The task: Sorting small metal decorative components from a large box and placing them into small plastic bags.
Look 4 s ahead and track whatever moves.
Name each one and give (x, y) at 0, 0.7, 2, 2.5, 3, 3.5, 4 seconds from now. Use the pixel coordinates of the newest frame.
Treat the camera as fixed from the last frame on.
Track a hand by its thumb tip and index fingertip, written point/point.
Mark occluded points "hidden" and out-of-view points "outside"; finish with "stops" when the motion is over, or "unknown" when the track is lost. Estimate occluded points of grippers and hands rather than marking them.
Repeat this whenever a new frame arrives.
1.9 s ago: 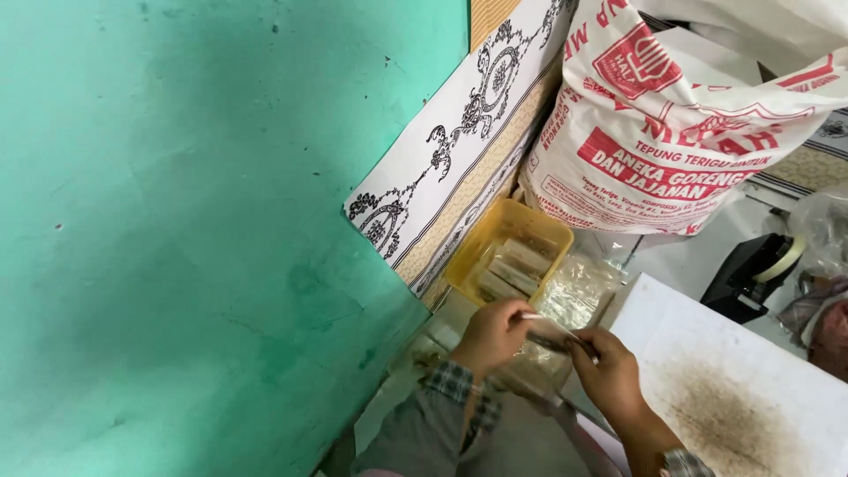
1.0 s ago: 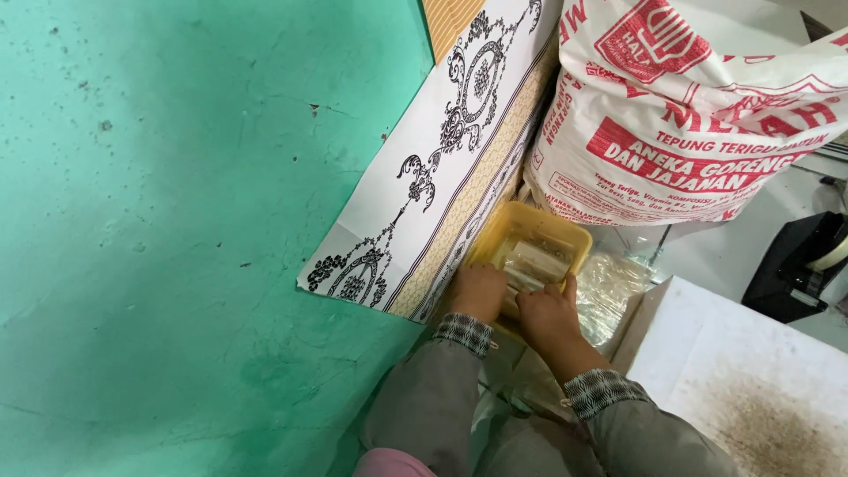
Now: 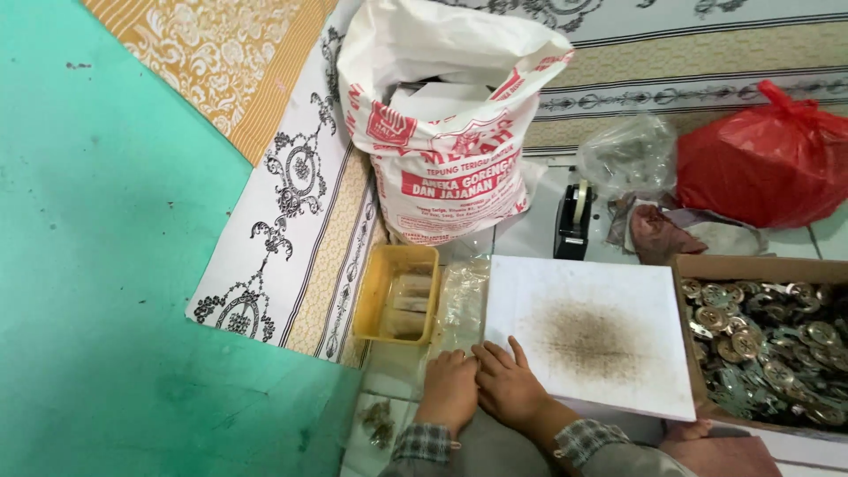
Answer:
maroon rag: (660, 235) (660, 234) (578, 376) (628, 378) (604, 366) (644, 399) (616, 427)
left hand: (472, 376)/(474, 369) (640, 352)/(641, 326) (587, 402)/(601, 376) unknown
right hand: (475, 395)/(474, 372) (675, 255)/(675, 244) (619, 392)/(635, 370) (666, 422)/(671, 386) (643, 438)/(618, 376) (689, 435)/(693, 391) (667, 449)/(660, 417)

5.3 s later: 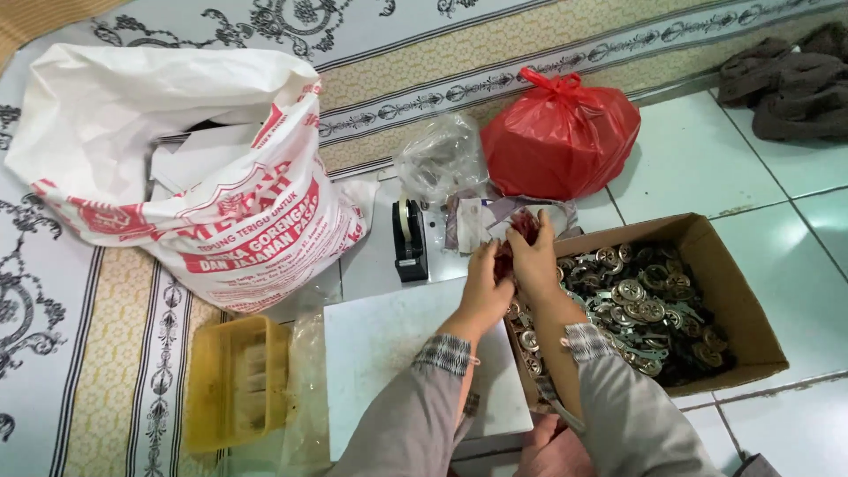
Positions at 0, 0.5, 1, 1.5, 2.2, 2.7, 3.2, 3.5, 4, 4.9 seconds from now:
small flat metal clip: hidden hidden hidden hidden hidden hidden hidden hidden (517, 399) (471, 393)
left hand: (513, 281)/(502, 243) (549, 390)/(557, 349) outside outside (581, 401)/(580, 395) (555, 378)/(552, 384) (555, 366)/(558, 362) (573, 372)/(573, 373) (523, 408)/(522, 404) (466, 400)/(464, 403)
right hand: (507, 228)/(540, 209) (547, 353)/(532, 329) (571, 420)/(573, 401) (577, 429)/(576, 427) (584, 356)/(577, 349) (579, 357)/(569, 357) (578, 361)/(574, 360) (600, 368)/(596, 365) (550, 390)/(544, 377) (483, 396)/(477, 390)

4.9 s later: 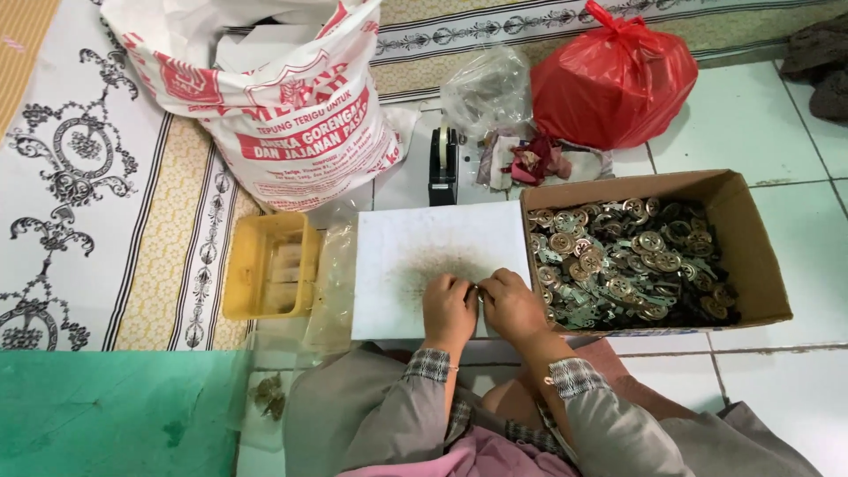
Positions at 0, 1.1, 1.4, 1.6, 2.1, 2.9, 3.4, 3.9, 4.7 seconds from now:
small flat metal clip: hidden hidden hidden hidden (584, 275) (485, 283) stops
left hand: (472, 287)/(470, 290) (564, 293)/(561, 296) (566, 288)/(568, 293) (566, 289)/(569, 292) (572, 279)/(576, 275) (482, 285)/(479, 283) (537, 274)/(537, 267) (561, 299)/(560, 304) (565, 290)/(566, 289)
right hand: (487, 292)/(483, 287) (590, 295)/(582, 297) (588, 297)/(584, 298) (582, 306)/(579, 303) (589, 293)/(584, 282) (494, 288)/(489, 282) (565, 279)/(558, 269) (586, 311)/(580, 309) (596, 305)/(590, 303)

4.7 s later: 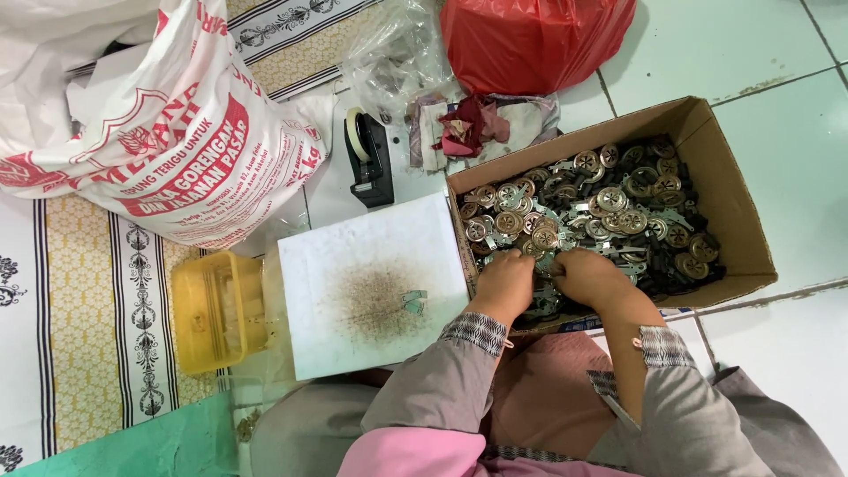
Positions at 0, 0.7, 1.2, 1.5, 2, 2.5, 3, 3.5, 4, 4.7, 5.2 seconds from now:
left hand: (521, 275)/(524, 272) (529, 263)/(528, 259) (529, 269)/(532, 263) (528, 281)/(535, 275) (531, 287)/(531, 282) (536, 302)/(533, 302) (538, 302)/(535, 301) (538, 300)/(534, 299) (538, 296)/(541, 294) (536, 305)/(537, 302) (465, 288)/(462, 286)
right hand: (562, 279)/(557, 274) (563, 266)/(557, 256) (581, 260)/(578, 245) (581, 258)/(567, 252) (593, 248)/(590, 229) (585, 259)/(584, 242) (589, 258)/(593, 241) (584, 261)/(588, 249) (585, 265)/(593, 260) (587, 269)/(591, 262) (501, 269)/(495, 262)

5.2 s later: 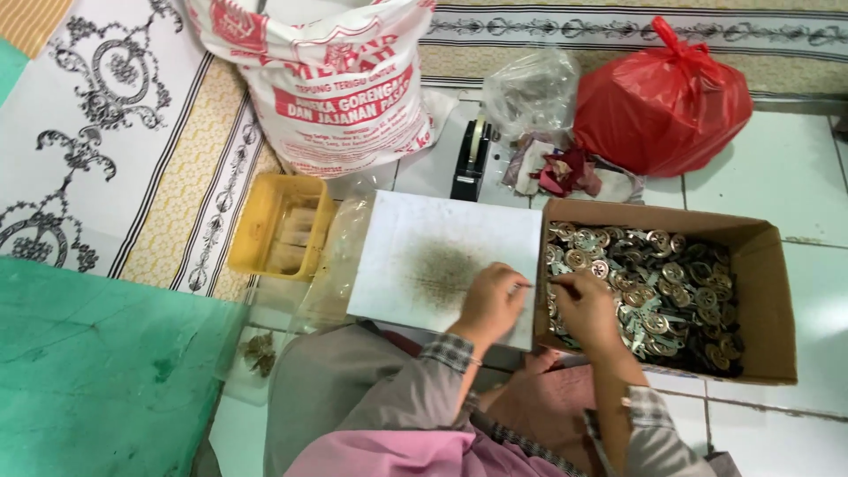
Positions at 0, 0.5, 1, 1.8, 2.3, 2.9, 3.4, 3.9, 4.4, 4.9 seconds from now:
small flat metal clip: (518, 288) (486, 286) (485, 276) stops
left hand: (526, 290)/(524, 286) (479, 273)/(480, 270) (537, 275)/(537, 272) (571, 310)/(573, 312) (574, 310)/(576, 309) (572, 312)/(575, 310) (577, 310)/(580, 310) (584, 307)/(587, 307) stops
right hand: (557, 289)/(555, 280) (499, 280)/(500, 275) (582, 275)/(577, 267) (602, 315)/(610, 312) (620, 305)/(620, 299) (624, 302)/(625, 295) (609, 328)/(614, 324) (615, 329)/(617, 328) (615, 329)/(616, 331) (607, 321)/(611, 323)

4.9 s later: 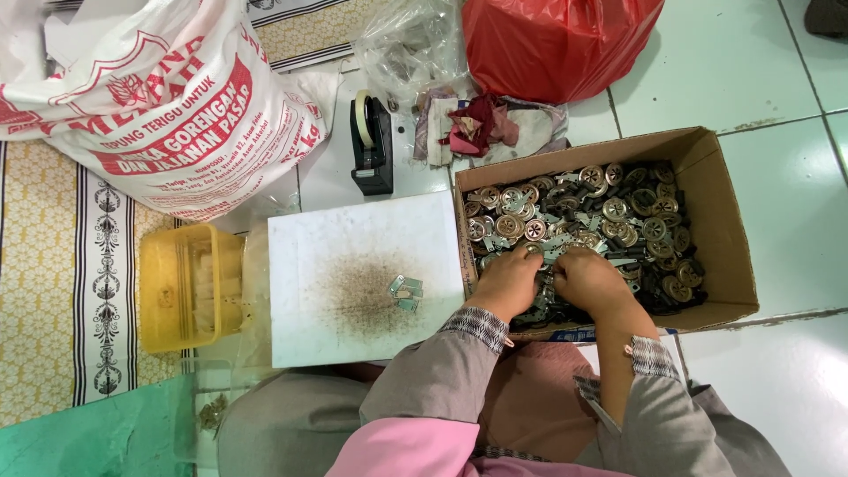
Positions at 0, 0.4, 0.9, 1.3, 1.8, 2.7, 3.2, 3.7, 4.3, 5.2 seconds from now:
small flat metal clip: hidden hidden hidden (556, 271) (474, 301) (425, 296) (408, 291) stops
left hand: (530, 276)/(534, 265) (530, 272)/(534, 266) (526, 272)/(533, 269) (532, 280)/(535, 275) (462, 312)/(463, 305) (403, 310)/(406, 305) (532, 293)/(532, 295) (494, 250)/(492, 251) (502, 248)/(502, 256) (537, 296)/(537, 299)
right hand: (557, 276)/(563, 276) (559, 277)/(563, 279) (562, 292)/(578, 290) (565, 282)/(571, 279) (491, 286)/(491, 276) (442, 299)/(435, 291) (594, 243)/(589, 230) (591, 256)/(585, 245) (573, 269)/(590, 260) (596, 261)/(594, 255)

